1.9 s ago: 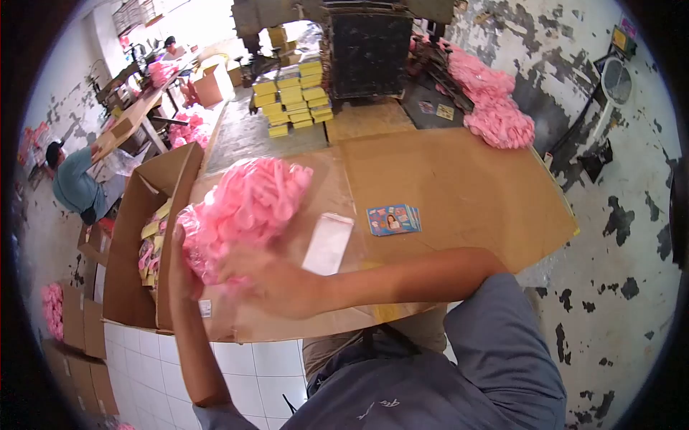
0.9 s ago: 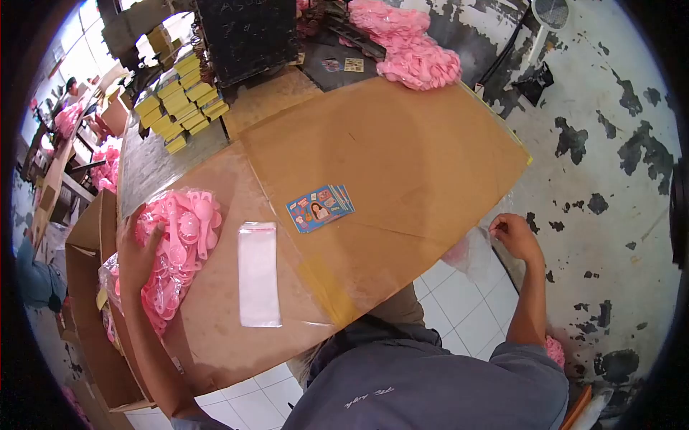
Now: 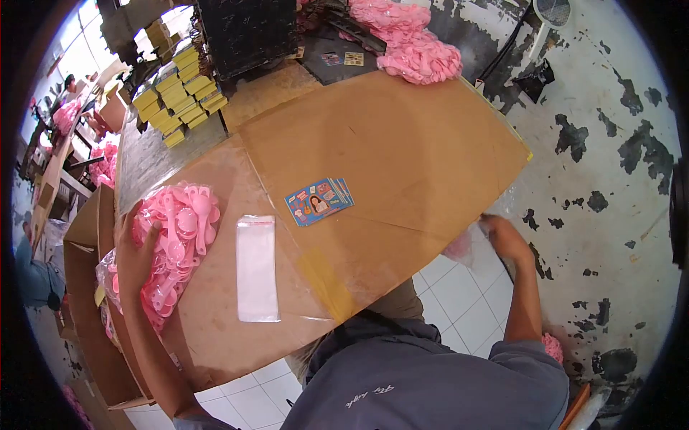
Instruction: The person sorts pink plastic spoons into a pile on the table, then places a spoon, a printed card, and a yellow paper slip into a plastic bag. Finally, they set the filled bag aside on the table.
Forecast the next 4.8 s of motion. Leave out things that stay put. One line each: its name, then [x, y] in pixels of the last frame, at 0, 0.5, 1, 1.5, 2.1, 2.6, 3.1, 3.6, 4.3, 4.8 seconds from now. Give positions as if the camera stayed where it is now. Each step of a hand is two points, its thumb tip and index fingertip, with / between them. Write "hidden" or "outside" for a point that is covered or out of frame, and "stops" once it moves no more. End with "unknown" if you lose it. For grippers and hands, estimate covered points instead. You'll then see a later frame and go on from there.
clear bag of pink spoons: [168, 247] [168, 247] [167, 246] [168, 239] [153, 232] [147, 229] [146, 228] [142, 235] stops
left hand: [155, 224]/[141, 205] [155, 223]/[141, 204] [155, 223]/[141, 205] [163, 215]/[152, 191] [221, 216]/[203, 195] [194, 221]/[193, 195] [201, 216]/[191, 206] [206, 233]/[192, 224] stops
right hand: [492, 230]/[483, 217] [496, 227]/[490, 225] [496, 226]/[493, 217] [365, 174]/[356, 158] [234, 185]/[222, 180] [225, 183]/[218, 174] [222, 197]/[213, 189] [220, 223]/[209, 214] stops

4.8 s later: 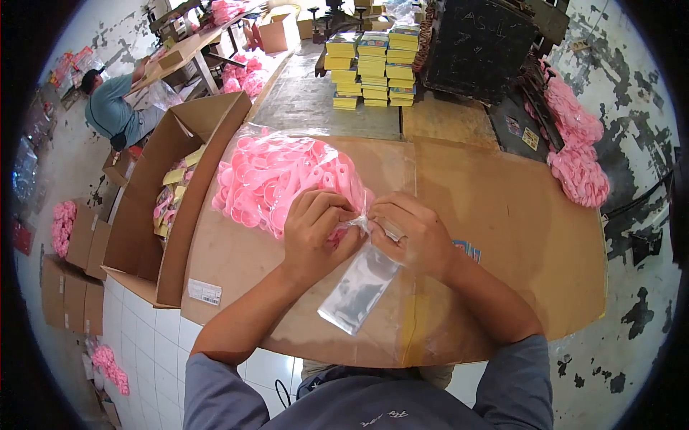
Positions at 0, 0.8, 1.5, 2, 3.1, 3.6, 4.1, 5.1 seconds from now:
clear bag of pink spoons: [287, 184] [289, 183] [286, 183] [287, 183] [290, 182] [316, 181] [330, 193] [310, 188]
left hand: [350, 227]/[348, 217] [369, 230]/[365, 218] [365, 222]/[356, 218] [365, 227]/[360, 222] [360, 220]/[355, 213] [370, 246]/[358, 240] [317, 185]/[303, 154] [211, 170]/[202, 161]
right hand: [375, 227]/[374, 215] [383, 220]/[380, 221] [380, 224]/[382, 207] [379, 216]/[376, 204] [404, 184]/[396, 183] [423, 161]/[420, 155] [419, 180]/[419, 161] [440, 183]/[436, 164]

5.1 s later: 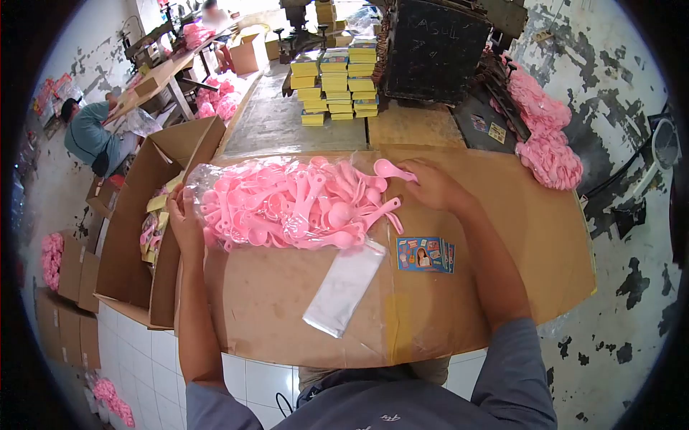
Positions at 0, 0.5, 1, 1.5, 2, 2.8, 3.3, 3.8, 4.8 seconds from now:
pair of pink plastic spoons: [392, 171] [415, 137] [415, 137] [415, 137] [415, 137] [415, 137] hidden hidden hidden
pink plastic spoon: [379, 213] [379, 213] [392, 208] [434, 159] [434, 159] [434, 159] [434, 159] [434, 159] hidden
pink plastic spoon: hidden hidden hidden hidden hidden [383, 181] [422, 135] hidden hidden
left hand: [191, 192]/[183, 185] [203, 195]/[199, 185] [203, 194]/[200, 185] [199, 193]/[208, 198] [200, 192]/[204, 191] [203, 191]/[206, 189] [204, 191]/[206, 189] [205, 194]/[206, 189] [205, 199]/[201, 188]
right hand: [407, 185]/[402, 168] [382, 182]/[378, 167] [397, 217]/[396, 208] [405, 191]/[404, 162] [388, 193]/[378, 172] [393, 200]/[396, 182] [428, 138]/[430, 131] [389, 205]/[396, 203] [396, 168]/[384, 161]

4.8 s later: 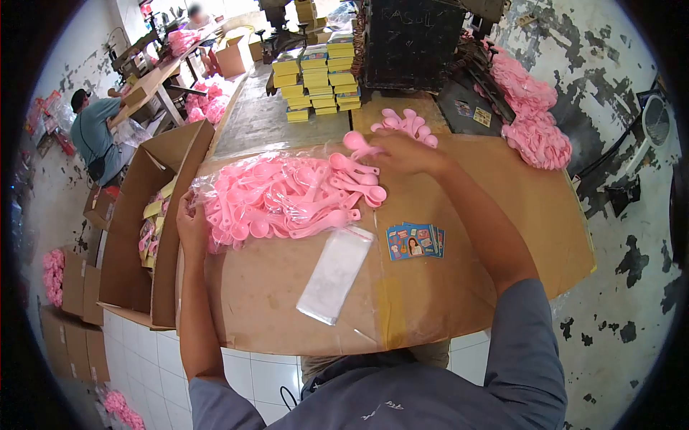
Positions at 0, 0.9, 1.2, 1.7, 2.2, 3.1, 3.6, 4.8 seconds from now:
small bunch of pink spoons: hidden [360, 175] [362, 174] [384, 150] hidden hidden hidden hidden
pink plastic spoon: hidden [365, 190] [365, 190] [365, 190] [373, 172] hidden hidden hidden
small bunch of pink spoons: hidden hidden hidden hidden hidden [336, 166] [357, 144] hidden
left hand: [198, 200]/[193, 189] [199, 201]/[195, 191] [200, 201]/[195, 191] [200, 201]/[194, 191] [194, 195]/[198, 193] [198, 193]/[207, 200] stops
right hand: [379, 157]/[367, 150] [392, 127]/[388, 117] [369, 178]/[352, 161] [398, 162]/[392, 146] [388, 177]/[382, 158] [335, 174]/[326, 163] [363, 148]/[366, 140] [393, 144]/[389, 127]

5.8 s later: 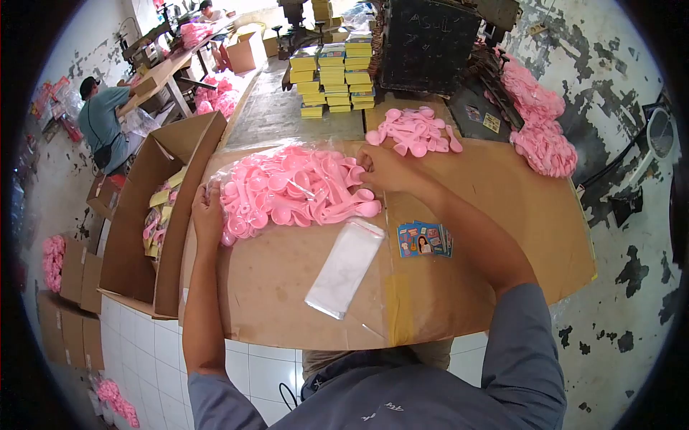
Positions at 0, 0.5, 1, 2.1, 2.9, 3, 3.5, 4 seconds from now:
pink plastic spoon: hidden hidden hidden [356, 208] [368, 195] [379, 187] [415, 162] [415, 162]
right hand: [362, 178]/[361, 166] [426, 112]/[427, 99] [379, 173]/[376, 163] [361, 192]/[358, 178] [385, 204]/[379, 191] [394, 194]/[389, 184] [382, 203]/[373, 183] [430, 158]/[427, 151]

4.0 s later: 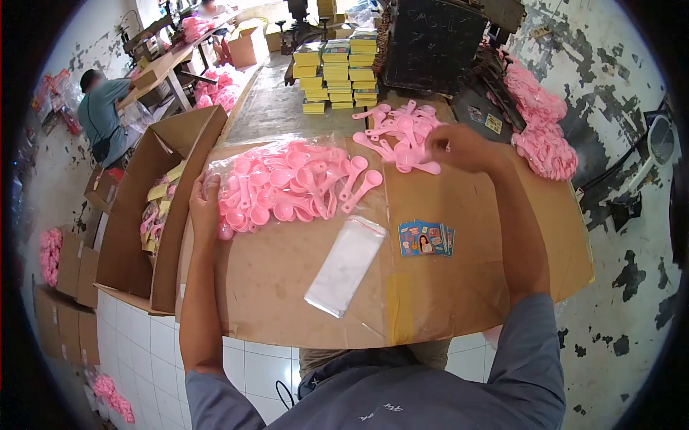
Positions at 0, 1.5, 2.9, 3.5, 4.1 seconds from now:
right hand: [433, 157]/[430, 150] [359, 189]/[349, 176] [374, 169]/[363, 159] [418, 124]/[409, 107] [368, 198]/[358, 187]

